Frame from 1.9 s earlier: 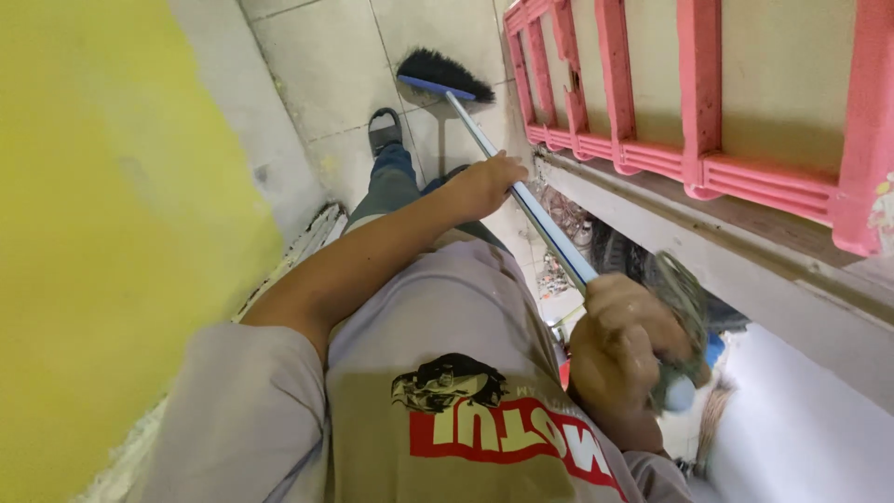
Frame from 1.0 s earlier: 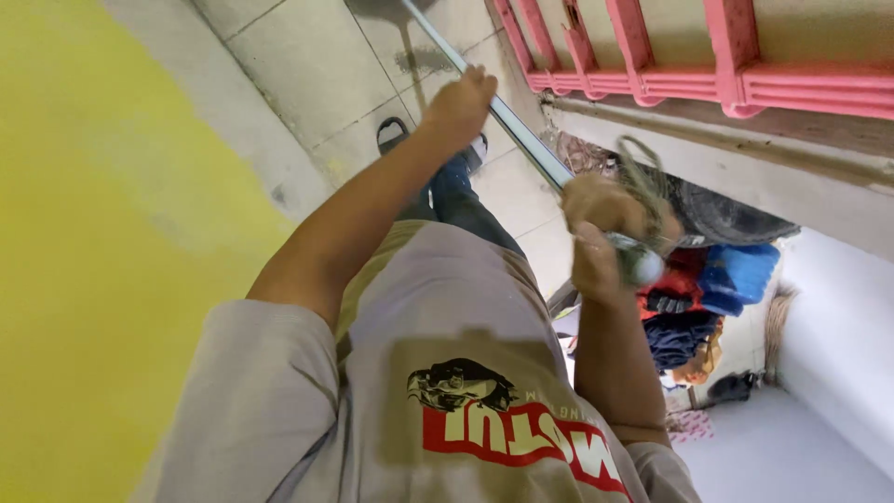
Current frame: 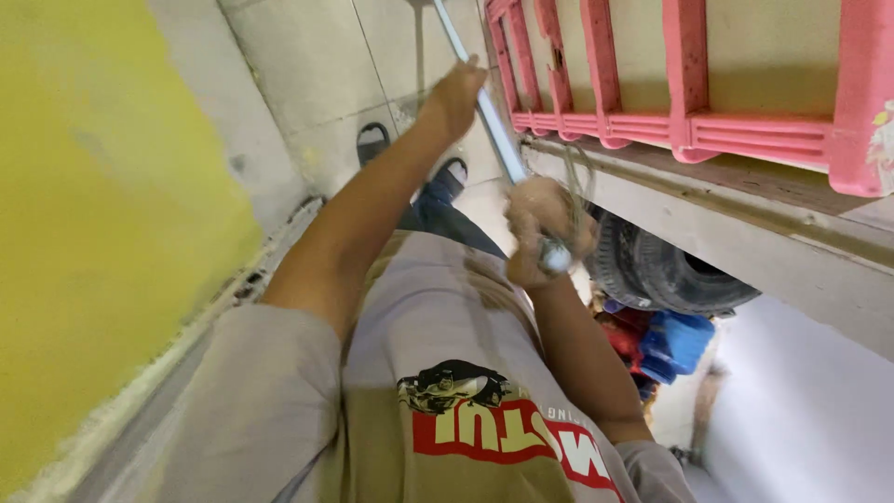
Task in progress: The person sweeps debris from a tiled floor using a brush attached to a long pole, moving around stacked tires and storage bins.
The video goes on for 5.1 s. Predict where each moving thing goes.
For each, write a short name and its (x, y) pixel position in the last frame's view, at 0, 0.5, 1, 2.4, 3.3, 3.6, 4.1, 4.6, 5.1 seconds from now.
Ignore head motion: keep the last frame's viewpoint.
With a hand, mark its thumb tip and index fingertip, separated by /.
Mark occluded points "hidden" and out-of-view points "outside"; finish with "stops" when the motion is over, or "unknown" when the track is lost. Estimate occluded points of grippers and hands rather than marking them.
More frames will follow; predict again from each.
long-handled broom with blue head and black bristles: (479, 95) (526, 203) (489, 275) (530, 407) (521, 425) (528, 441) (472, 343) (507, 421) (511, 455)
left hand: (466, 95)/(482, 83) (512, 191)/(521, 187) (491, 250)/(506, 243) (514, 348)/(523, 342) (523, 374)/(527, 368) (530, 397)/(533, 389) (470, 291)/(479, 287) (507, 371)/(512, 369) (512, 400)/(516, 396)
right hand: (528, 220)/(519, 226) (623, 340)/(631, 355) outside/(595, 496) outside outside outside (511, 480)/(514, 484) outside outside

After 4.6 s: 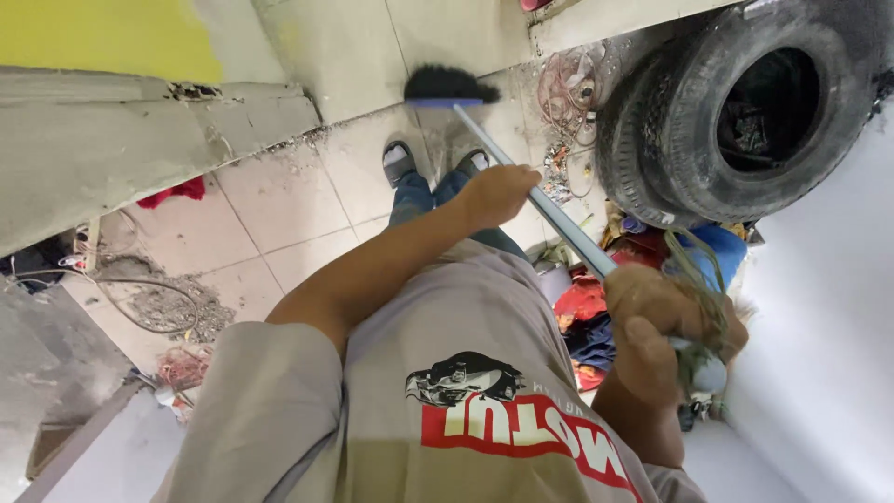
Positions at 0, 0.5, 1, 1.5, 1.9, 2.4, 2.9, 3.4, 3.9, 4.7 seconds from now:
long-handled broom with blue head and black bristles: (531, 190) (539, 228) (585, 277) (577, 317) (526, 328) (513, 314) (582, 268) (685, 270) (632, 234) (632, 229)
left hand: (525, 185)/(531, 182) (532, 218)/(537, 212) (555, 243)/(560, 240) (553, 282)/(555, 272) (511, 287)/(512, 279) (503, 270)/(500, 258) (560, 233)/(556, 227) (637, 238)/(634, 224) (592, 210)/(597, 203) (585, 211)/(589, 202)
right hand: (636, 318)/(654, 335) (660, 431)/(663, 419) (708, 434)/(719, 432) (753, 493)/(716, 471) (622, 455)/(622, 438) (583, 386)/(586, 411) (670, 324)/(683, 340) (875, 398)/(881, 390) (793, 306)/(808, 303) (857, 263)/(871, 261)

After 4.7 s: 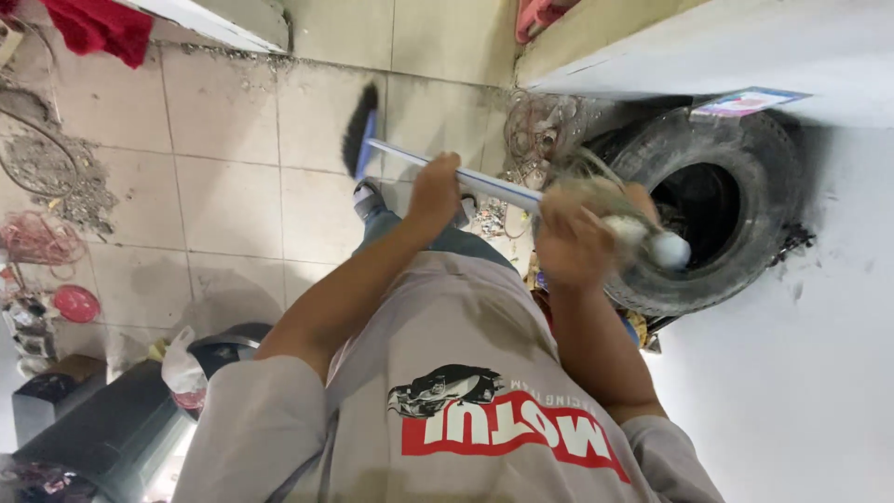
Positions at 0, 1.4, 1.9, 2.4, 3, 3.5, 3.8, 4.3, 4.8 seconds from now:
long-handled broom with blue head and black bristles: (461, 176) (414, 120) (533, 109) (464, 113) (469, 127) (498, 191) (441, 165) (511, 180) (548, 211)
left hand: (453, 178)/(459, 170) (425, 138)/(427, 134) (537, 137)/(543, 136) (465, 134)/(471, 129) (478, 152)/(486, 151) (497, 207)/(507, 206) (456, 179)/(457, 179) (514, 186)/(518, 185) (540, 219)/(547, 216)
right hand: (611, 231)/(622, 231) (496, 154)/(512, 146) (588, 126)/(610, 129) (585, 153)/(597, 136) (546, 172)/(532, 188) (581, 316)/(546, 336) (494, 263)/(484, 281) (611, 268)/(605, 282) (637, 359)/(619, 379)

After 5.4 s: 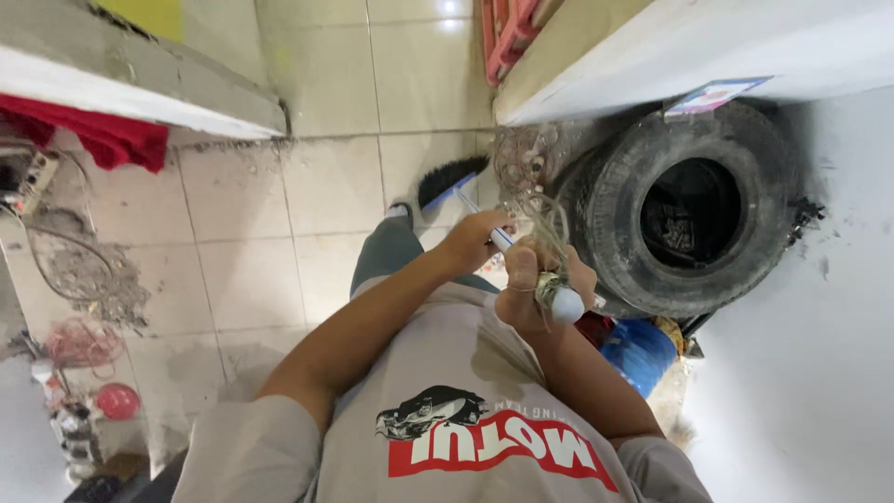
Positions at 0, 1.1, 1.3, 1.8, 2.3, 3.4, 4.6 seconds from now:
long-handled broom with blue head and black bristles: (499, 238) (445, 226) (449, 241) (461, 260) (465, 281) (404, 304) (320, 436)
left hand: (504, 245)/(508, 231) (458, 243)/(468, 238) (468, 247)/(473, 242) (470, 261)/(475, 260) (475, 276)/(473, 277) (403, 305)/(410, 309) (340, 399)/(347, 397)
right hand: (529, 247)/(518, 252) (429, 226)/(431, 228) (437, 244)/(433, 248) (452, 280)/(454, 295) (469, 311)/(466, 321) (420, 351)/(408, 353) outside

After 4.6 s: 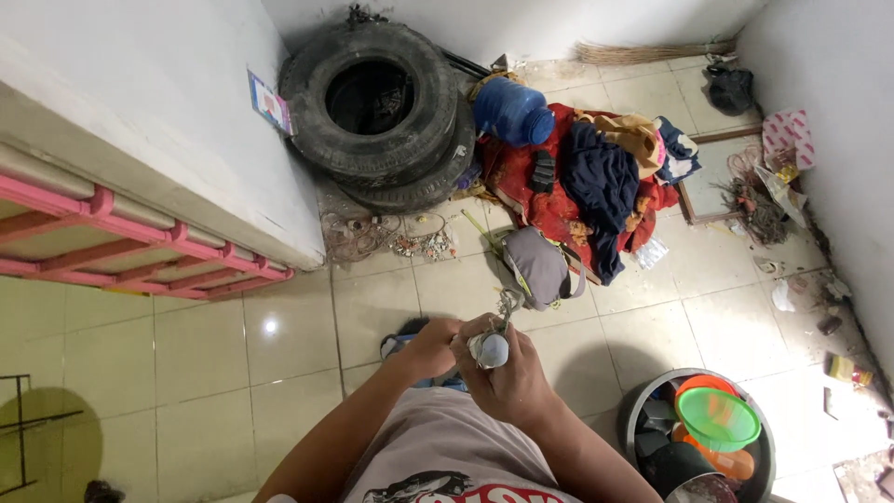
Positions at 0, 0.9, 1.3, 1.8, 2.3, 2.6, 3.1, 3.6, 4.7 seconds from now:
long-handled broom with blue head and black bristles: (458, 345) (332, 250) (287, 222) (283, 164) (256, 143) (211, 133) (187, 136) (175, 136) (159, 134)
left hand: (473, 345)/(476, 340) (370, 271)/(371, 263) (332, 239)/(329, 224) (322, 189)/(318, 186) (289, 166)/(288, 159) (263, 162)/(258, 158) (244, 171)/(229, 156) (223, 161)/(213, 158) (187, 141)/(156, 145)
right hand: (456, 341)/(467, 332) (295, 243)/(307, 214) (250, 211)/(253, 181) (256, 141)/(240, 116) (221, 120)/(207, 99) (171, 112)/(163, 92) (137, 111)/(132, 96) (130, 112)/(117, 95) (128, 119)/(116, 104)

